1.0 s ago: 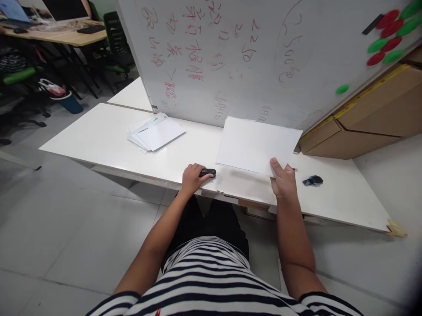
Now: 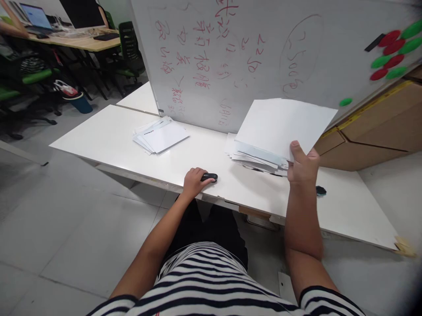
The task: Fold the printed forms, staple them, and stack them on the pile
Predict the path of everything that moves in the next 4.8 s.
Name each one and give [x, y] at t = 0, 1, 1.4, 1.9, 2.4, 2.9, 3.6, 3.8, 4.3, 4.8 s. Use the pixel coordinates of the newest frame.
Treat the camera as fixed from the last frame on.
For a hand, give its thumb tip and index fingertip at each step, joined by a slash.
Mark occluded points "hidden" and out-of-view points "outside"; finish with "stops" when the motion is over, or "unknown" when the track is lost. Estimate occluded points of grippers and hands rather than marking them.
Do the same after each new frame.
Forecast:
stapled white paper set: [284, 130] [260, 149] [259, 148] [258, 147] [259, 146] [260, 145] [257, 144] [257, 144] [257, 145] [258, 147]
right hand: [293, 142]/[296, 139] [263, 164]/[260, 164] [260, 165]/[258, 165] [262, 161]/[259, 158] [258, 162]/[258, 156] [259, 157]/[256, 158] [256, 159]/[256, 154] [256, 160]/[256, 154] [258, 160]/[256, 153] [254, 174]/[257, 160]

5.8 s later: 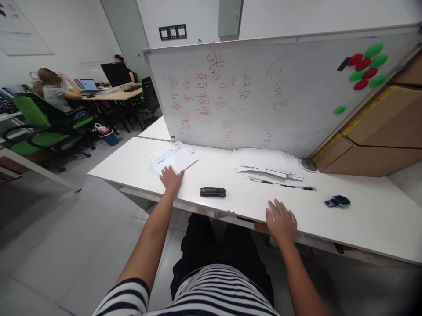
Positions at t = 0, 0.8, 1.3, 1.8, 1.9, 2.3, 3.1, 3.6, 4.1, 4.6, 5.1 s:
pale blue cover sheet: hidden hidden [176, 162] [176, 160] [176, 157] [176, 143] [224, 176] [220, 175] [236, 190] [236, 189] [225, 167]
blank-backed white sheet: [179, 160] [181, 160] [183, 161] [186, 162] stops
printed form with logo and QR code: hidden hidden hidden hidden hidden hidden hidden hidden [164, 166] [163, 164] [134, 154]
left hand: [183, 170]/[170, 166] [183, 172]/[172, 168] [176, 175]/[176, 171] [177, 171]/[175, 172] [175, 166]/[172, 168] [170, 157]/[170, 159] [202, 180]/[202, 177] [171, 166]/[171, 160] [195, 174]/[190, 167] [177, 170]/[174, 168] [128, 178]/[138, 175]
right hand: [269, 210]/[268, 200] [269, 210]/[270, 203] [269, 210]/[270, 203] [269, 210]/[270, 202] [269, 210]/[270, 202] [268, 209]/[270, 202] [243, 191]/[248, 175] [244, 183]/[238, 180] [258, 207]/[251, 201] [254, 210]/[249, 201] [244, 181]/[241, 180]

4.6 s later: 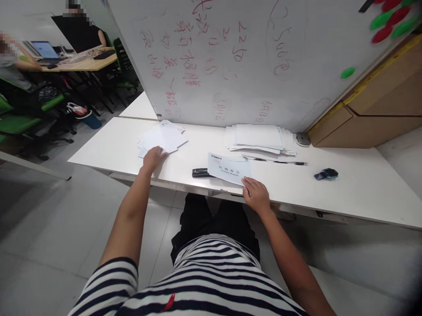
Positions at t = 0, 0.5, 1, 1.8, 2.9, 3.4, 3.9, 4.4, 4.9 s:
pale blue cover sheet: [229, 169] [217, 146] [160, 143] [239, 177] hidden [225, 175] hidden hidden hidden
blank-backed white sheet: [167, 139] [167, 139] [191, 148] [227, 163] [256, 193] [258, 179] [241, 178] [251, 182] [245, 188]
printed form with logo and QR code: [150, 147] [114, 138] [136, 187] [164, 142] stops
left hand: [166, 153]/[163, 151] [110, 166]/[121, 161] [121, 217]/[133, 210] [210, 186]/[213, 179] [229, 207]/[217, 176] [222, 190]/[226, 171] [223, 178]/[221, 175] [224, 184]/[218, 173] [212, 177]/[207, 171]
right hand: [246, 187]/[241, 180] [236, 160]/[233, 159] [169, 154]/[170, 155] [253, 189]/[245, 183] [272, 202]/[270, 199] [267, 188]/[265, 185] [251, 190]/[251, 190] [260, 197]/[258, 198] [259, 198]/[258, 195]

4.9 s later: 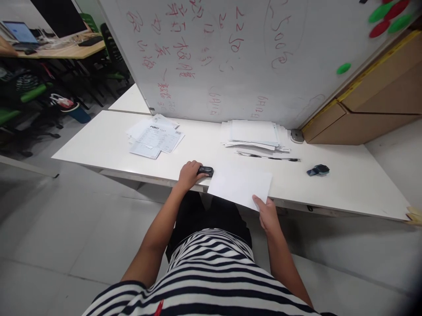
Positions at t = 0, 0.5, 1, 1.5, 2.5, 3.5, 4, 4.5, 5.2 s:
black stapler: [204, 170] [204, 172] [202, 174] [195, 174] [195, 173] [194, 173] [194, 173] [205, 173] [205, 169]
blank-backed white sheet: [240, 185] [230, 187] [231, 185] [232, 187] [232, 186] [232, 186] [232, 186] [232, 185] [254, 184]
left hand: [207, 174]/[202, 168] [208, 178]/[204, 171] [218, 162]/[213, 155] [219, 165]/[217, 157] [219, 165]/[216, 161] [218, 165]/[215, 164] [218, 165]/[215, 164] [209, 168]/[207, 159] [206, 173]/[201, 167]
right hand: [253, 195]/[252, 192] [243, 195]/[241, 192] [244, 195]/[243, 192] [245, 194]/[244, 192] [244, 194]/[243, 193] [244, 194]/[243, 193] [244, 195]/[243, 193] [246, 194]/[245, 191] [270, 195]/[269, 193]

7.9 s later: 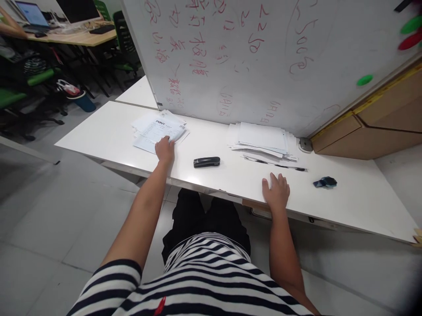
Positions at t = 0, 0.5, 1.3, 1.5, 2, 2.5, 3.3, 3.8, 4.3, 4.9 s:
printed form with logo and QR code: [165, 132] [159, 132] [238, 182] [244, 193] [238, 203] [239, 205] [259, 209] [252, 236] [280, 197] [245, 222]
white sheet with printed table: hidden hidden [164, 133] [164, 133] [171, 132] [166, 133] [235, 202] [238, 207] [244, 192] [232, 192]
left hand: [172, 142]/[169, 137] [163, 139]/[160, 138] [228, 206]/[230, 194] [198, 163]/[196, 152] [176, 146]/[164, 138] [168, 143]/[163, 141] [217, 194]/[209, 186] [208, 198]/[203, 187] [218, 189]/[217, 182] [209, 181]/[210, 180]
right hand: [265, 180]/[271, 174] [265, 180]/[271, 174] [240, 194]/[237, 191] [246, 203]/[245, 205] [244, 211]/[241, 215] [244, 213]/[240, 216] [253, 207]/[242, 200] [249, 211]/[246, 205] [255, 194]/[251, 190] [248, 194]/[246, 187]

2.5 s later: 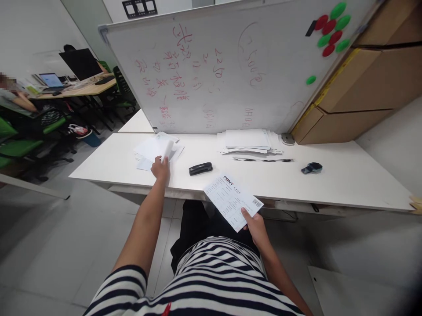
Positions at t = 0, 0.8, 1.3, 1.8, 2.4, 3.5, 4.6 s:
printed form with logo and QR code: [233, 200] [249, 199] [248, 226] [259, 182] [235, 210] hidden hidden
white sheet with printed table: [162, 149] [227, 195] [231, 200] [227, 182] [218, 184] [222, 175] [237, 180]
left hand: [166, 158]/[162, 157] [213, 195]/[207, 189] [206, 199]/[201, 191] [210, 187]/[210, 182] [202, 181]/[204, 183] [208, 182]/[208, 179] [208, 173]/[203, 169]
right hand: [241, 209]/[240, 213] [247, 201]/[238, 197] [245, 206]/[243, 203] [244, 187]/[242, 185] [238, 188]/[237, 183] [236, 180]/[237, 179] [251, 191]/[252, 188]

